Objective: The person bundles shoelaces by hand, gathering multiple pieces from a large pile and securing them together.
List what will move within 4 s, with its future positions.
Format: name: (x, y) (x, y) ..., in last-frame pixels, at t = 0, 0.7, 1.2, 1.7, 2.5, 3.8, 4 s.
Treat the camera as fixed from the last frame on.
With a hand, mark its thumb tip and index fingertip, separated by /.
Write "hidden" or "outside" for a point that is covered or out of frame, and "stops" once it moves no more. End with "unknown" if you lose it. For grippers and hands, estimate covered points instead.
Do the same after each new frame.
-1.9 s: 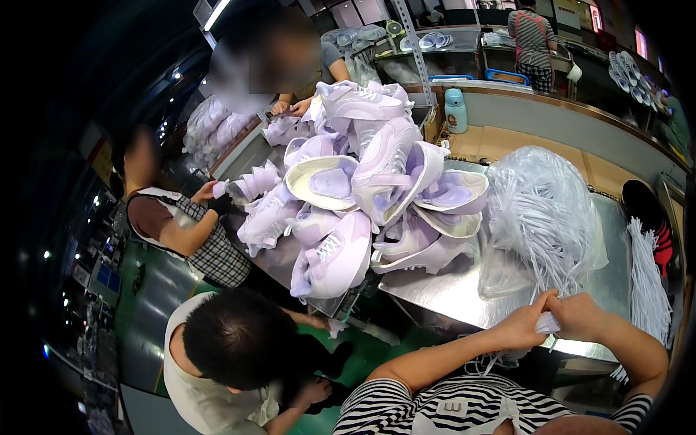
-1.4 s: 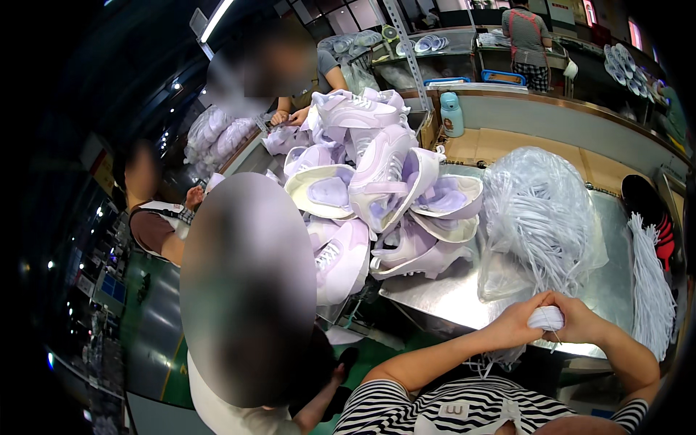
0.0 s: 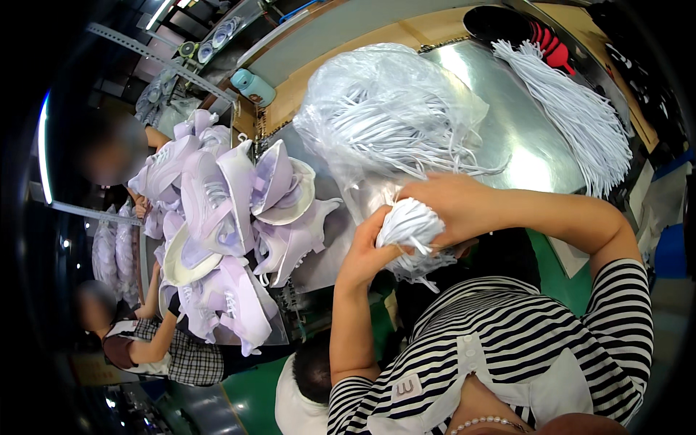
bundle of white shoelaces: (411, 234) (405, 219) (406, 229) (420, 243) (469, 219) (555, 98) (556, 105)
left hand: (411, 242)/(409, 207) (399, 185)/(383, 177) (413, 193)/(412, 175) (425, 241)/(435, 214) (482, 216)/(482, 187) (470, 236)/(472, 223) (446, 237)/(449, 225)
right hand: (430, 249)/(405, 205) (451, 242)/(460, 218) (431, 210)/(397, 183) (447, 237)/(429, 201) (473, 198)/(465, 168) (540, 44)/(545, 17) (535, 77)/(540, 52)

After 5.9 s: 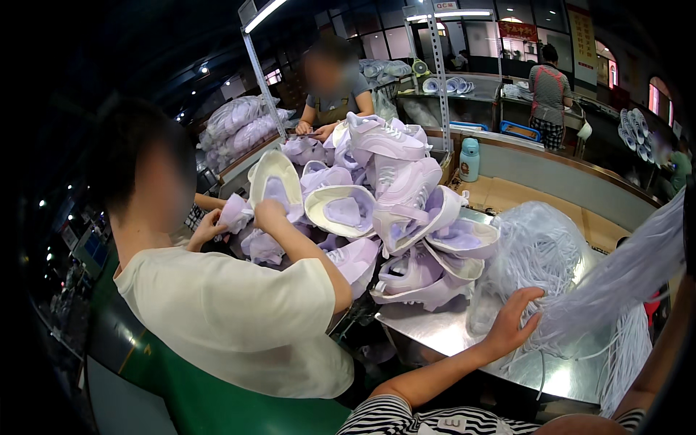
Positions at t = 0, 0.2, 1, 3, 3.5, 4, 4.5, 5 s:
bundle of white shoelaces: hidden (602, 311) (531, 319) (519, 328) (518, 340) (492, 350) (515, 320) hidden
left hand: (528, 315)/(531, 292) (498, 292)/(503, 271) (582, 285)/(583, 276) (570, 297)/(571, 291) (548, 337)/(563, 307) (503, 364)/(518, 352) (519, 340)/(529, 332) (517, 319)/(528, 315)

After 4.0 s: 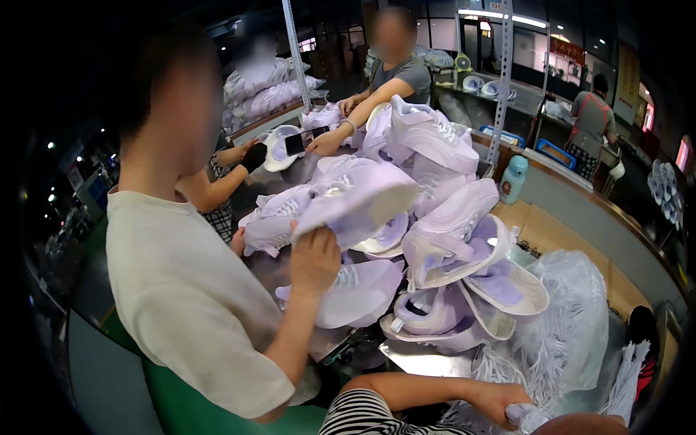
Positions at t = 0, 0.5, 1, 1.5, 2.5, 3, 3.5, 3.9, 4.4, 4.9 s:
bundle of white shoelaces: (502, 413) (532, 382) hidden hidden hidden hidden hidden hidden hidden hidden
left hand: (509, 431)/(526, 420) (531, 406)/(541, 397) (536, 385)/(546, 381) (392, 262)/(407, 257) (231, 243)/(245, 224) (229, 248)/(245, 231) (230, 250)/(246, 235) (228, 252)/(245, 237) (239, 253)/(253, 240) (252, 252)/(261, 236)
right hand: outside (571, 406)/(556, 390) (565, 384)/(554, 376) (563, 378)/(557, 376) (557, 387)/(554, 386) (568, 376)/(561, 375) (610, 338)/(601, 332) (561, 344)/(555, 335) (558, 349)/(552, 342) (546, 369)/(537, 356)

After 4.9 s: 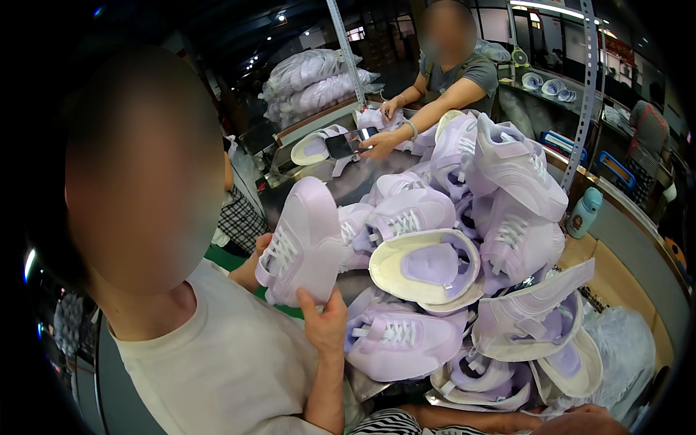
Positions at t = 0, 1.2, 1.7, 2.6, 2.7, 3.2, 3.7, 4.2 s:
bundle of white shoelaces: hidden (534, 418) (540, 417) (554, 411) (558, 411) (537, 424) outside outside
left hand: (295, 293)/(306, 277) (269, 271)/(279, 261) (278, 256)/(288, 240) (314, 258)/(339, 244) (352, 267)/(380, 255) (545, 421)/(554, 410) (547, 430)/(556, 420) outside
right hand: (571, 432)/(568, 418) (560, 431)/(556, 431) (560, 430)/(556, 429) (559, 431)/(557, 426) (559, 431)/(557, 425) (557, 434)/(559, 425) outside outside

